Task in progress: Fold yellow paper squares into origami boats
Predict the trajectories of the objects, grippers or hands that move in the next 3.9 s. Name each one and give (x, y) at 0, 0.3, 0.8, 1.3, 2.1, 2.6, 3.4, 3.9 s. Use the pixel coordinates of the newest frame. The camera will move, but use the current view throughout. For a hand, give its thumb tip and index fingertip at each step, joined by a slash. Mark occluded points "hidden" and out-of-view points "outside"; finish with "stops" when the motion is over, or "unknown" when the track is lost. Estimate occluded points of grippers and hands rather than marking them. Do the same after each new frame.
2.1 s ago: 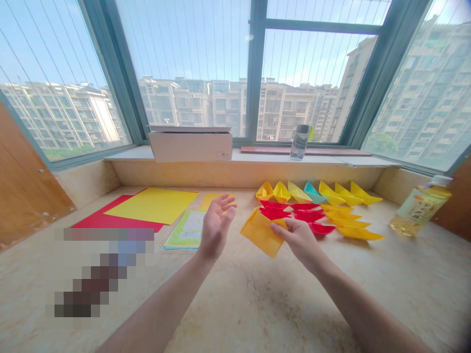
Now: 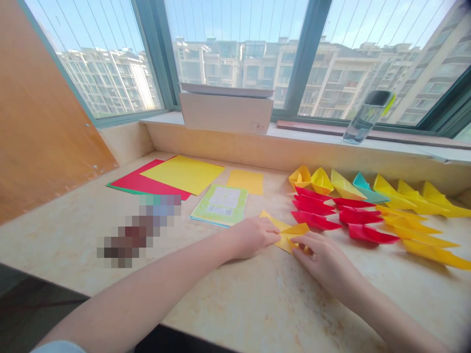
left hand: (274, 245)/(280, 246) (272, 247)/(286, 245) (271, 246)/(285, 243) (271, 244)/(285, 242) (272, 243)/(288, 242) (272, 242)/(287, 243) (272, 241)/(282, 242) (272, 239)/(281, 242)
right hand: (295, 250)/(289, 248) (296, 253)/(289, 244) (293, 257)/(290, 258) (294, 254)/(286, 251) (292, 259)/(285, 255) (297, 258)/(291, 259) (291, 261)/(284, 261) (282, 272)/(272, 260)

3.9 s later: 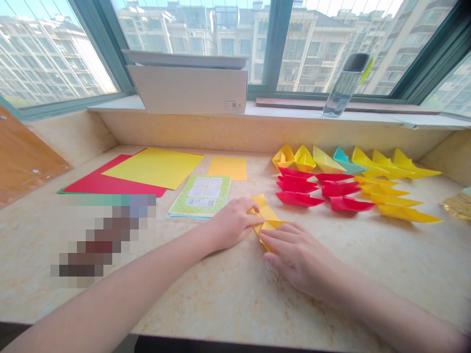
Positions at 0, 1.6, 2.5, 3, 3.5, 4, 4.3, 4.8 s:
partly folded yellow paper: (266, 221) (272, 237) (272, 237) (272, 236) (267, 228) (268, 222) (268, 221) (271, 224)
left hand: (257, 225)/(266, 226) (262, 240)/(272, 240) (254, 239)/(270, 242) (259, 242)/(268, 244) (264, 242)/(262, 237) (265, 237)/(265, 232) (264, 237)/(265, 234) (263, 237)/(273, 234)
right hand: (268, 256)/(257, 246) (276, 228)/(276, 243) (277, 231)/(273, 242) (284, 233)/(276, 241) (268, 260)/(270, 254) (280, 240)/(273, 242) (274, 246)/(265, 245) (269, 256)/(261, 249)

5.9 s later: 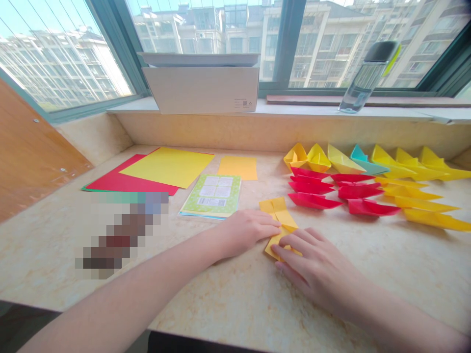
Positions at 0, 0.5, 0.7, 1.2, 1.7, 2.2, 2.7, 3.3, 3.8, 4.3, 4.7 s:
left hand: (274, 240)/(284, 238) (272, 239)/(285, 238) (267, 231)/(282, 228) (266, 230)/(277, 233) (264, 228)/(276, 230) (267, 228)/(278, 231) (266, 228)/(280, 228) (266, 233)/(281, 234) (269, 235)/(283, 235) (278, 255)/(284, 244) (275, 251)/(279, 252)
right hand: (281, 263)/(273, 256) (282, 263)/(277, 259) (283, 265)/(279, 261) (283, 265)/(274, 256) (283, 265)/(276, 258) (282, 266)/(273, 255) (282, 265)/(272, 252) (281, 262)/(273, 251) (280, 258)/(272, 246) (280, 248)/(283, 253) (295, 255)/(282, 253)

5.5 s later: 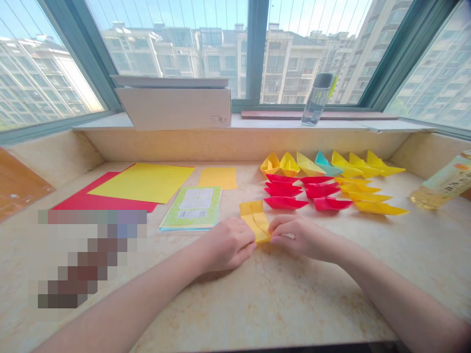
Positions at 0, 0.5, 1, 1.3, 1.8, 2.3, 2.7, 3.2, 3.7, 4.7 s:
partly folded yellow paper: (257, 224) (257, 224) (259, 226) (257, 221) (260, 243) (258, 245) (258, 246) (259, 250) (260, 256) (256, 255)
left hand: (255, 246)/(250, 252) (250, 237)/(251, 242) (251, 255)/(253, 252) (250, 245)/(251, 243) (255, 235)/(258, 219) (255, 234)/(256, 238) (260, 235)/(257, 239) (264, 240)/(260, 249) (266, 241)/(263, 248) (260, 228)/(251, 227)
right hand: (273, 239)/(275, 247) (275, 242)/(275, 245) (277, 245)/(274, 248) (277, 234)/(273, 240) (277, 229)/(270, 236) (278, 221)/(266, 214) (266, 226)/(262, 227) (265, 229)/(265, 235) (264, 229)/(257, 224) (265, 228)/(255, 229)

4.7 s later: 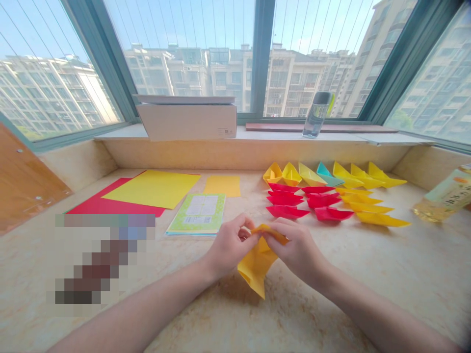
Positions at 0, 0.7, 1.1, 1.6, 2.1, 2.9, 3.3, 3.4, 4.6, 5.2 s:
partly folded yellow paper: (258, 260) (258, 262) (259, 264) (259, 261) (258, 262) (262, 250) (265, 248) (265, 248) (263, 260) (258, 258)
left hand: (263, 234)/(255, 233) (264, 238)/(264, 238) (259, 240)/(259, 241) (262, 237)/(255, 238) (257, 236)/(254, 235) (257, 244)/(267, 234) (257, 245)/(267, 237) (259, 246)/(269, 236) (264, 245)/(273, 240) (255, 233)/(253, 252)
right hand: (268, 234)/(258, 235) (270, 236)/(260, 226) (271, 240)/(261, 233) (271, 238)/(266, 236) (269, 236)/(263, 235) (269, 236)/(268, 237) (271, 238)/(267, 237) (273, 239)/(269, 240) (284, 244)/(264, 235) (267, 240)/(257, 227)

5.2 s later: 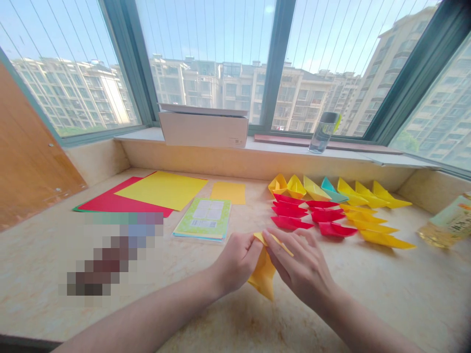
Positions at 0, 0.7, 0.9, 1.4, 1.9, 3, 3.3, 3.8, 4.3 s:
partly folded yellow paper: (264, 265) (270, 261) (272, 260) (271, 247) (271, 251) (277, 251) (277, 253) (273, 258) (272, 275)
left hand: (262, 240)/(259, 259) (263, 239)/(270, 244) (265, 239)/(274, 243) (267, 234)/(275, 236) (266, 237)/(270, 230) (268, 247)/(270, 242) (267, 253)/(272, 241) (267, 241)/(269, 242) (272, 244)/(271, 239)
right hand: (273, 249)/(265, 235) (275, 248)/(267, 232) (276, 248)/(268, 232) (274, 245)/(265, 228) (276, 241)/(268, 230) (279, 246)/(276, 230) (283, 246)/(280, 231) (281, 245)/(273, 236) (275, 243)/(276, 251)

